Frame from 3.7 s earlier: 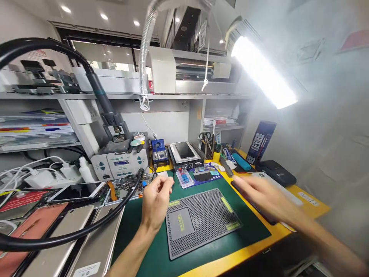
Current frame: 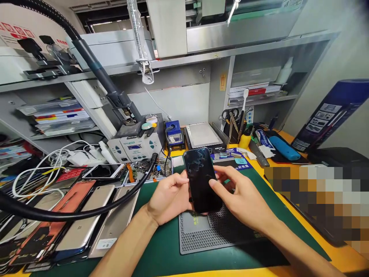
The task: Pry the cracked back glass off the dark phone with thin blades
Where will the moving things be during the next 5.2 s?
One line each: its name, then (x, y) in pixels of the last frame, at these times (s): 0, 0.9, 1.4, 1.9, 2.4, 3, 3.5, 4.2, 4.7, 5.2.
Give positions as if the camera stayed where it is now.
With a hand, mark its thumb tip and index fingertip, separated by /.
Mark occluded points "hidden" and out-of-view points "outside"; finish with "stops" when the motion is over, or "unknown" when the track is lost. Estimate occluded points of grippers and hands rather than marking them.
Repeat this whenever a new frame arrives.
dark phone with cracked back glass: (202, 180) (203, 126) (203, 132) (203, 135) (202, 134) stops
left hand: (189, 179)/(204, 172) (182, 167)/(200, 170) (184, 170)/(201, 173) (184, 171)/(202, 174) (190, 176)/(197, 173) (196, 176)/(189, 175) (196, 177)/(189, 175) (195, 177)/(188, 175) (196, 180)/(189, 177) (202, 182)/(195, 182)
right hand: (210, 180)/(209, 170) (195, 132)/(206, 133) (196, 129)/(200, 128) (196, 128)/(200, 127) (192, 135)/(197, 131) (217, 180)/(224, 191) (212, 186)/(221, 195) (233, 191)/(233, 187) (265, 198)/(262, 185) (231, 213)/(236, 222)

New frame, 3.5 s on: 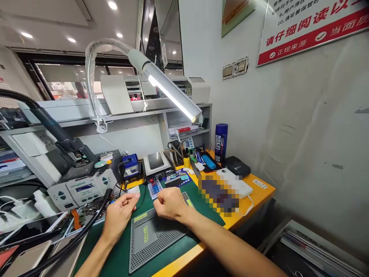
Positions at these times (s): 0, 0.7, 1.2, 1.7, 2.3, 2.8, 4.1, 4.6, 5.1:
left hand: (141, 195)/(139, 197) (140, 195)/(138, 197) (141, 196)/(138, 198) (145, 197)/(143, 200) (136, 189)/(132, 197) (147, 200)/(147, 189) (136, 189)/(137, 192) stops
right hand: (158, 201)/(164, 205) (169, 198)/(172, 196) (191, 196)/(193, 189) (165, 212)/(170, 218) (170, 181)/(171, 175) (160, 183)/(160, 181) (166, 184)/(164, 188) (166, 184)/(167, 191) (167, 185)/(167, 190)

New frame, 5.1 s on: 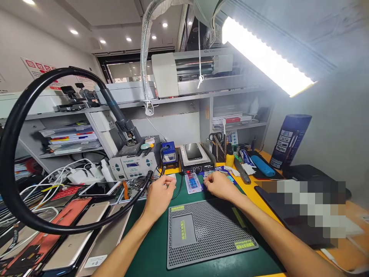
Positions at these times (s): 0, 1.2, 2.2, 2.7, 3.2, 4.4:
left hand: (175, 180)/(175, 184) (177, 182)/(176, 185) (174, 195)/(173, 197) (109, 192)/(114, 195) (127, 224)/(132, 226) (147, 206)/(142, 204)
right hand: (207, 183)/(207, 189) (208, 183)/(208, 188) (230, 168)/(230, 171) (229, 180)/(226, 181) unknown

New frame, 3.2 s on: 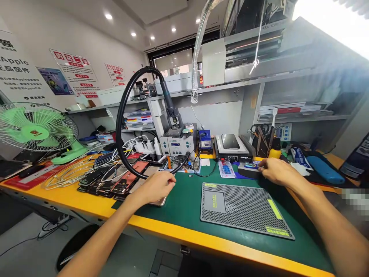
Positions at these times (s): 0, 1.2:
left hand: (174, 182)/(176, 185) (186, 177)/(182, 175)

